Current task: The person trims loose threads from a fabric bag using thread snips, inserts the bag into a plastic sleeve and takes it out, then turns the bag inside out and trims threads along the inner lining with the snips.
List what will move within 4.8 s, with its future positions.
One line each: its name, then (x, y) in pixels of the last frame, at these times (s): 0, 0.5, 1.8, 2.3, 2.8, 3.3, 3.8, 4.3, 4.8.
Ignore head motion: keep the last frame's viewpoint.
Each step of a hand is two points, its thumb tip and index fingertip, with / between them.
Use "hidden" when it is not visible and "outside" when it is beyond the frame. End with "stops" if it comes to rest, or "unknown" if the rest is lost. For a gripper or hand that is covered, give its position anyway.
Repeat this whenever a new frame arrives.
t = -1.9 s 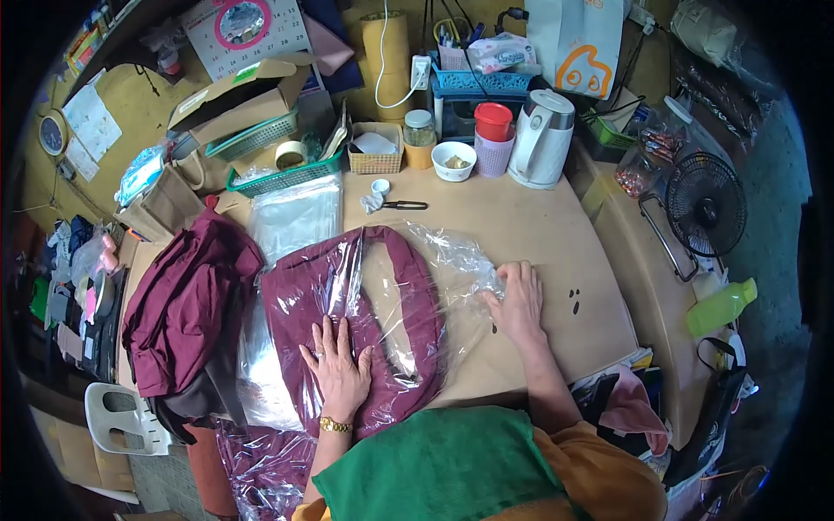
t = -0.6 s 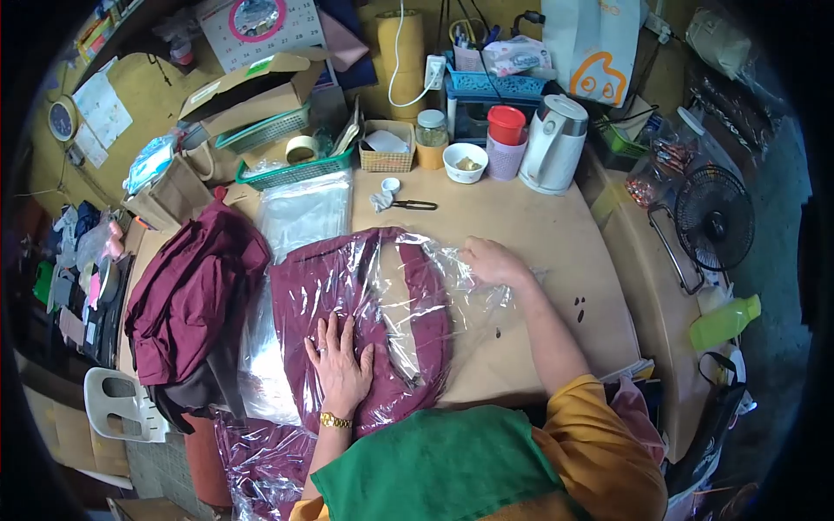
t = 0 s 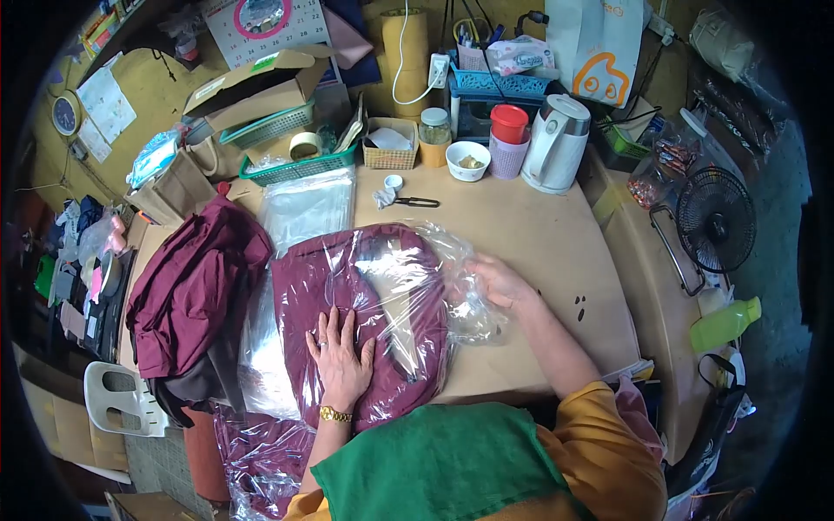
maroon fabric shoulder bag: (349, 305) hidden (418, 276) (448, 301) (441, 301) (445, 301) (450, 304) (445, 315) (443, 300)
clear plastic sleeve: (395, 313) (399, 311) (321, 272) (394, 302) (388, 311) (373, 316) (376, 320) (395, 321) (396, 316)
right hand: (462, 266)/(456, 273) (529, 219)/(539, 204) (496, 295)/(482, 277) (427, 267)/(439, 233) (421, 249)/(431, 219) (424, 252)/(429, 218) (426, 251)/(429, 219) (401, 273)/(411, 242) (490, 326)/(504, 293)

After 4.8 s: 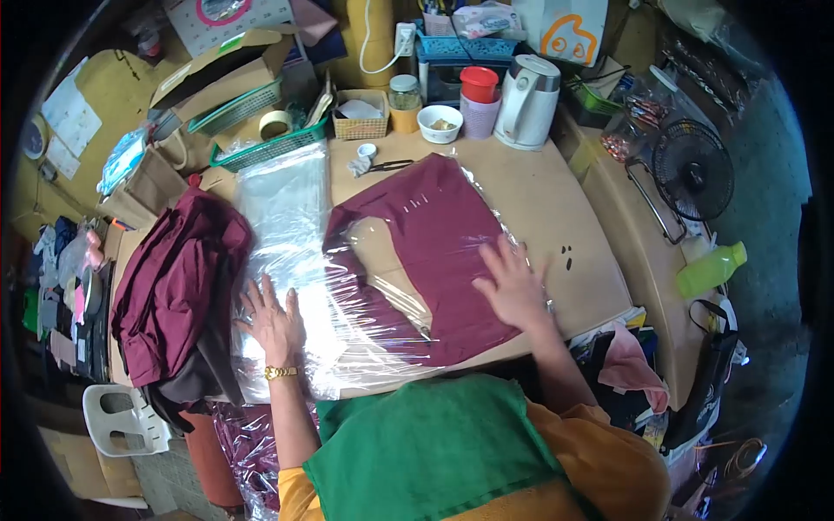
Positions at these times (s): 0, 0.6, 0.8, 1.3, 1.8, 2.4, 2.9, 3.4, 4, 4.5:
maroon fabric shoulder bag: (430, 260) (423, 270) (419, 271) (426, 267) (211, 465) (259, 450) (236, 459) stops
clear plastic sleeve: (384, 280) (338, 299) (320, 312) (315, 335) (188, 503) (244, 488) (215, 507) stops
black thread snips: (392, 165) (392, 165) (392, 165) (392, 165) (392, 165) (392, 165) (392, 165) (394, 174) (415, 182) (464, 208)
maroon bag with black lining: hidden hidden hidden hidden hidden hidden (147, 330) (164, 296) (174, 329) (306, 318)
left hand: (291, 294)/(262, 276) (262, 311)/(240, 296) (261, 332)/(258, 344) (282, 343)/(267, 331) outside (268, 445)/(240, 454) (144, 389)/(133, 385) (126, 282)/(119, 278) (278, 343)/(269, 319) (293, 383)/(273, 372)
right hand: (481, 280)/(491, 247) (414, 256)/(413, 222) (413, 253)/(413, 220) (473, 247)/(482, 208) (263, 437)/(242, 437) (319, 450)/(289, 435) (331, 265)/(326, 255) (391, 187)/(400, 170) (400, 194)/(399, 202) (428, 237)/(429, 211)

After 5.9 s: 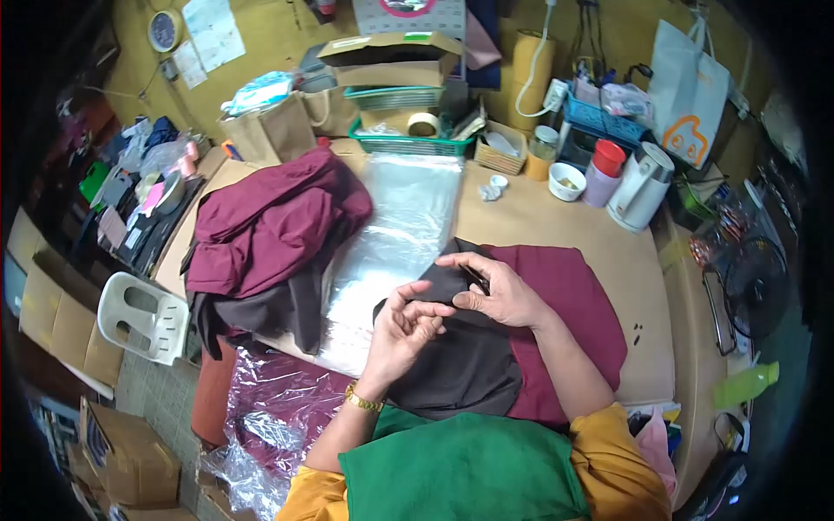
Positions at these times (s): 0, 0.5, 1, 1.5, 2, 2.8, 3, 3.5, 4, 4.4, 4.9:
black thread snips: (476, 276) (477, 245) (471, 267) (479, 270) (482, 261) (468, 287) (469, 290) (472, 287) (558, 224) (465, 273) (428, 303)
left hand: (438, 318)/(422, 281) (414, 283)/(416, 274) (386, 306)/(395, 309) unknown
right hand: (454, 294)/(446, 266) (449, 256)/(444, 243) (446, 280)/(449, 280) (456, 271)/(463, 279) (461, 262)/(463, 269) (448, 282)/(451, 276) (451, 287)/(454, 280) (437, 297)/(438, 281) (524, 217)/(522, 224) (453, 285)/(460, 271) (438, 313)/(442, 291)

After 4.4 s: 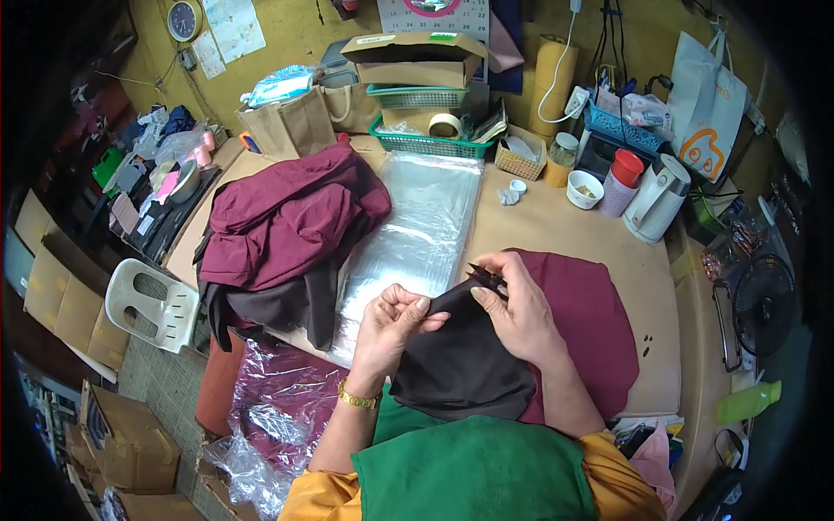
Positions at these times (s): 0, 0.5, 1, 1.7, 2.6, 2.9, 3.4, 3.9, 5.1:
black thread snips: (486, 277) (449, 306) (442, 303) (474, 296) (515, 244) (498, 259) (471, 280) (448, 297) (471, 304)
maroon bag with black lining: (515, 349) (525, 346) (540, 348) (523, 352) (510, 327) (516, 315) (540, 290) (535, 278) (536, 279)
left hand: (421, 297)/(424, 305) (413, 293)/(416, 302) (426, 303)/(423, 308) (442, 294)/(438, 274) (395, 302)/(396, 303) (409, 296)/(409, 296) (454, 319)/(434, 302) (419, 332)/(414, 346) (439, 318)/(427, 318)
right hand: (474, 289)/(481, 275) (458, 317)/(465, 295) (454, 312)/(462, 300) (453, 299)/(467, 297) (519, 248)/(516, 233) (522, 292)/(506, 270) (479, 274)/(470, 255) (455, 300)/(447, 286) (460, 298)/(453, 294)

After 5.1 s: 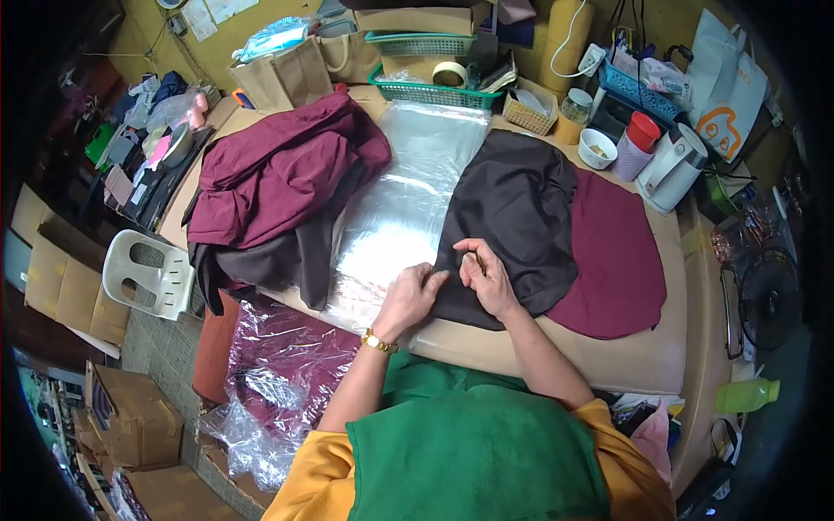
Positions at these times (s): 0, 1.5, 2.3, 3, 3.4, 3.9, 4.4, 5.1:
black thread snips: (477, 260) (483, 265) (482, 269) (489, 262) (480, 265) (479, 266) (477, 270) (444, 289)
left hand: (442, 275)/(428, 275) (453, 281)/(439, 259) (426, 270)/(431, 265) (417, 285)/(418, 290) (348, 271)/(357, 279) (416, 304)/(412, 304) (403, 287)/(411, 293) (409, 291)/(421, 299)
right hand: (465, 254)/(457, 249) (459, 259)/(472, 265) (454, 265)/(472, 270) (467, 250)/(471, 254) (456, 259)/(463, 258) (456, 261)/(463, 260) (451, 271)/(461, 248) (444, 299)/(453, 288)

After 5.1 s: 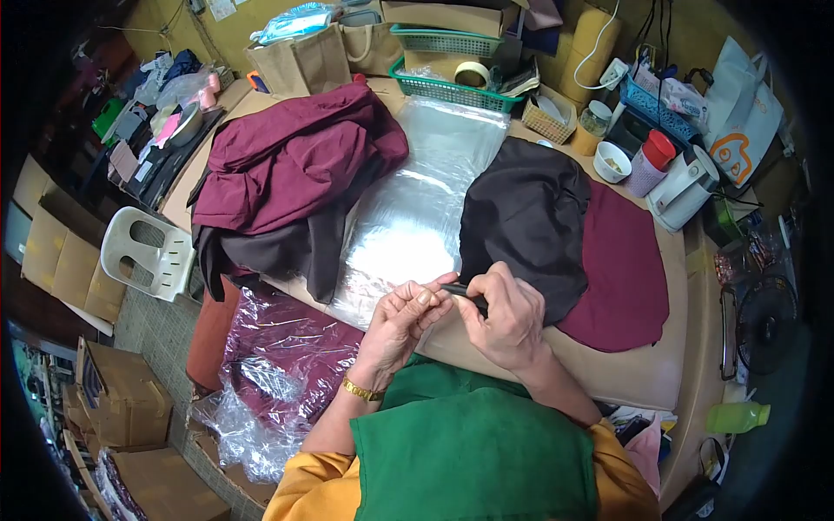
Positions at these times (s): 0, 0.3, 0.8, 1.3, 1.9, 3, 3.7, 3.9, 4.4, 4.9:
black thread snips: (463, 293) (464, 296) (499, 275) (493, 286) (478, 310) (580, 180) (514, 286) (556, 278) (586, 198) (456, 238)
maroon bag with black lining: (563, 242) (566, 244) (558, 246) (558, 246) (557, 249) (516, 294) (545, 297) (567, 294) (582, 291) (547, 288)
left hand: (426, 292)/(437, 301) (431, 296)/(439, 307) (415, 288)/(402, 268) (357, 277)/(357, 292) (436, 314)/(413, 335) (309, 315)/(308, 329) (459, 222)/(436, 236) (445, 232)/(436, 253) (424, 266)/(418, 283) (357, 242)/(369, 255)
right hand: (461, 302)/(474, 292) (462, 301)/(477, 292) (482, 270)/(493, 260) (474, 285)/(481, 282) (459, 313)/(465, 298) (560, 180)/(563, 192) (518, 287)/(521, 279) (550, 277)/(556, 272) (563, 186)/(551, 233) (445, 249)/(457, 232)

